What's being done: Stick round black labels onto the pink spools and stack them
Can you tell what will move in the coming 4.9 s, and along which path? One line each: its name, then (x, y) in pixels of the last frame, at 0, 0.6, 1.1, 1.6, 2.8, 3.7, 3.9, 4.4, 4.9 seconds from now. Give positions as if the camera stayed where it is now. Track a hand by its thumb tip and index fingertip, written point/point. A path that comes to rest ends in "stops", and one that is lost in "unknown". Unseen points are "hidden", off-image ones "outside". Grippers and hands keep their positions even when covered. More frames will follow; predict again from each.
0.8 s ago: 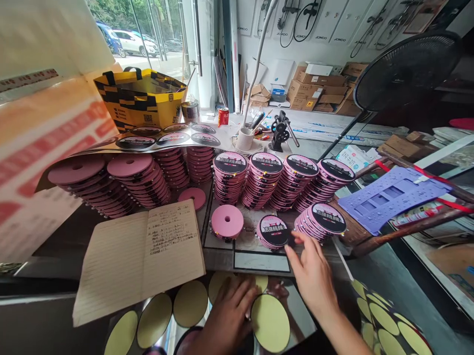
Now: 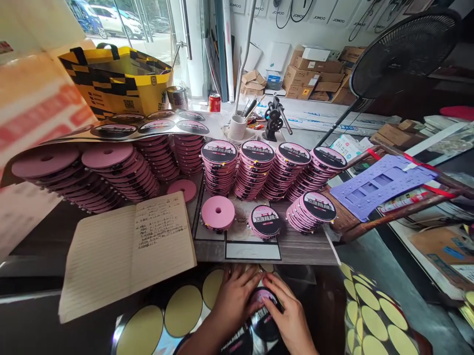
pink spool: (218, 211) (218, 211) (218, 211) (218, 211) (224, 265) (225, 290) stops
round black label: (264, 316) (264, 319) (264, 318) (286, 313) (222, 252) (224, 298) stops
glossy label backing sheet: (211, 314) (209, 318) (209, 320) (205, 322) (181, 352) stops
left hand: (263, 305)/(267, 273) (264, 300)/(267, 284) (262, 300)/(266, 285) (263, 317)/(272, 301) (209, 269)/(196, 238) (213, 341)/(215, 260) (217, 335)/(214, 260) (218, 327)/(214, 258) (220, 323)/(212, 259)
right hand: (264, 296)/(261, 281) (262, 290)/(263, 292) (270, 297)/(261, 296) (295, 282)/(291, 283) (233, 240)/(236, 235) (238, 275)/(240, 272) stops

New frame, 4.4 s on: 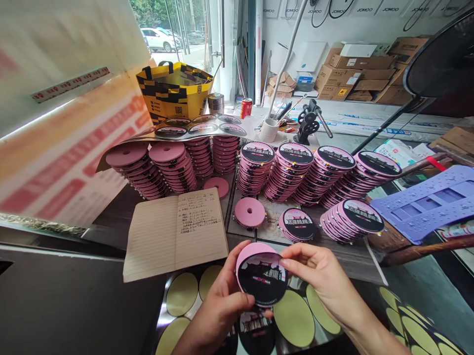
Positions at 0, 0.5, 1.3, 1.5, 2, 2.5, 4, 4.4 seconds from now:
pink spool: (261, 273) (260, 272) (258, 271) (266, 269) (300, 219) stops
round black label: (263, 279) (262, 278) (258, 272) (266, 269) (300, 218) stops
left hand: (260, 302)/(251, 244) (261, 299)/(249, 245) (261, 286)/(249, 246) (256, 257)/(251, 240) (224, 283)/(232, 261) (229, 268)/(232, 257) (294, 236)/(290, 211) (291, 237)/(288, 211)
right hand: (278, 261)/(280, 260) (278, 262)/(280, 260) (273, 259)/(272, 244) (283, 249)/(278, 243) (313, 206)/(305, 207) (299, 219)/(295, 206) (314, 230)/(312, 213) (312, 230)/(311, 212)

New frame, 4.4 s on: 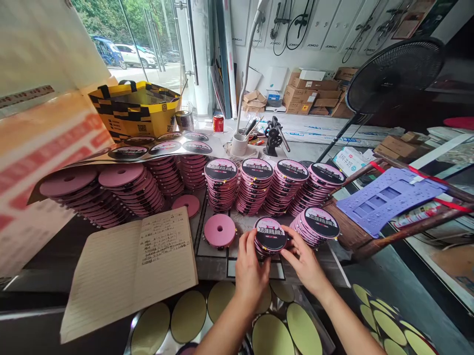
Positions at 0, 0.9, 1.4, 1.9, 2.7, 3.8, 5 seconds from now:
pink spool: (220, 230) (220, 230) (220, 230) (220, 230) (220, 230) (227, 274) (226, 287)
round black label: outside outside (272, 337) (271, 345) (222, 345) (164, 296) (178, 315)
glossy label backing sheet: (226, 321) (243, 327) (242, 329) (242, 330) (236, 331) (191, 353) (191, 353)
left hand: (263, 257)/(257, 230) (255, 342)/(260, 295) (270, 326)/(272, 295) (269, 323)/(270, 303) (242, 352)/(260, 321) (212, 299)/(206, 255) (215, 325)/(206, 266)
right hand: (281, 247)/(280, 227) (273, 330)/(268, 294) (273, 318)/(269, 303) (275, 318)/(269, 315) (284, 286)/(285, 288) (237, 264)/(241, 258) (237, 276)/(241, 271)

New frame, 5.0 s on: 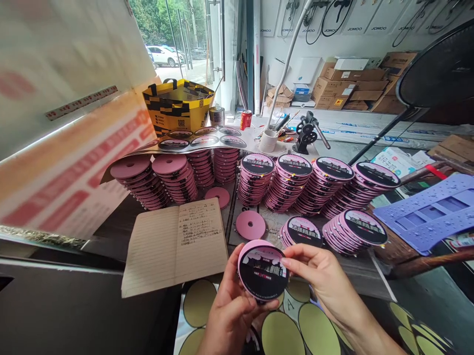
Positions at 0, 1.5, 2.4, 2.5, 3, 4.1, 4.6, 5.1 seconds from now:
pink spool: (262, 270) (261, 271) (260, 270) (260, 270) (260, 271) (308, 232) stops
round black label: (264, 272) (262, 274) (261, 272) (261, 272) (261, 271) (308, 232) stops
glossy label backing sheet: (261, 319) (261, 319) (261, 319) (261, 319) (261, 319) (253, 304) (254, 308) (272, 318)
left hand: (257, 300)/(243, 248) (257, 288)/(240, 249) (256, 288)/(240, 249) (256, 287)/(240, 249) (260, 290)/(243, 251) (231, 312)/(239, 291) (237, 308)/(233, 274) (289, 342)/(283, 289)
right hand: (279, 260)/(281, 257) (278, 258)/(279, 258) (277, 258)/(279, 258) (277, 258)/(279, 258) (274, 258)/(276, 261) (318, 226)/(320, 224) unknown

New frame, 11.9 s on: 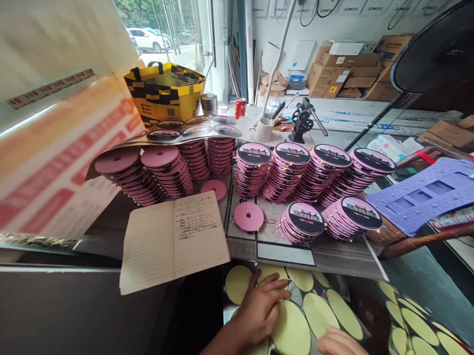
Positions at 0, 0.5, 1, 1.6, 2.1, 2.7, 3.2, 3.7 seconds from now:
pink spool: (248, 216) (249, 219) (263, 245) (259, 277) stops
round black label: hidden hidden (277, 259) (261, 282) (262, 285) stops
left hand: (276, 308)/(296, 297) (249, 228)/(237, 213) (262, 253)/(256, 236) (252, 317)/(241, 254) (260, 325)/(243, 254) (260, 317)/(241, 253) (264, 322)/(242, 253) (254, 306)/(240, 253)

